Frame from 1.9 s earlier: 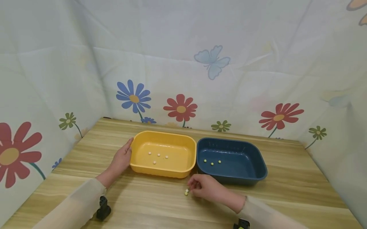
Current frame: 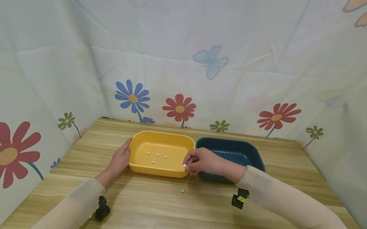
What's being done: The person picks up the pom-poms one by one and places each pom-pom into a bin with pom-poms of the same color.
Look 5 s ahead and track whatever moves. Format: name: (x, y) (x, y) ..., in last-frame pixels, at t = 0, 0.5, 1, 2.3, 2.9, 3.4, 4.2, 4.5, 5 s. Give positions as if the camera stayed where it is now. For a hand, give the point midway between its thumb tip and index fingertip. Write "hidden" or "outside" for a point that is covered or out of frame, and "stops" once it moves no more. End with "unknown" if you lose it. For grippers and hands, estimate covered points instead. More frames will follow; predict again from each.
white pom-pom: (185, 165) (175, 150) (169, 142) (161, 144) stops
right hand: (181, 167) (172, 152) (167, 143) (158, 143) (160, 147) (161, 147) (160, 143) (159, 138) (165, 145)

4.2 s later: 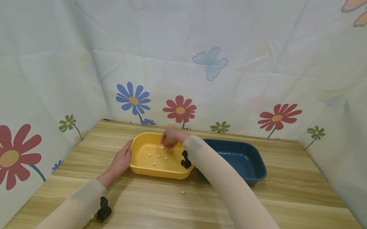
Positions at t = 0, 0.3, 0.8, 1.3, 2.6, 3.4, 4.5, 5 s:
yellow pom-pom: (183, 192) (183, 192) (183, 192) (183, 192) (183, 192) (187, 193) (213, 166) (222, 152)
right hand: (160, 144) (160, 140) (165, 146) (180, 174) (182, 191) (185, 192) (209, 166) (218, 152)

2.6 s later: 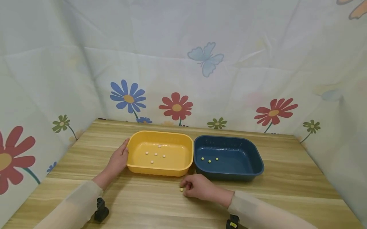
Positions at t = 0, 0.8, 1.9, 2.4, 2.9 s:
yellow pom-pom: (182, 190) (185, 191) (211, 163) (219, 149) (225, 154)
right hand: (180, 189) (183, 190) (207, 163) (216, 150) (220, 154)

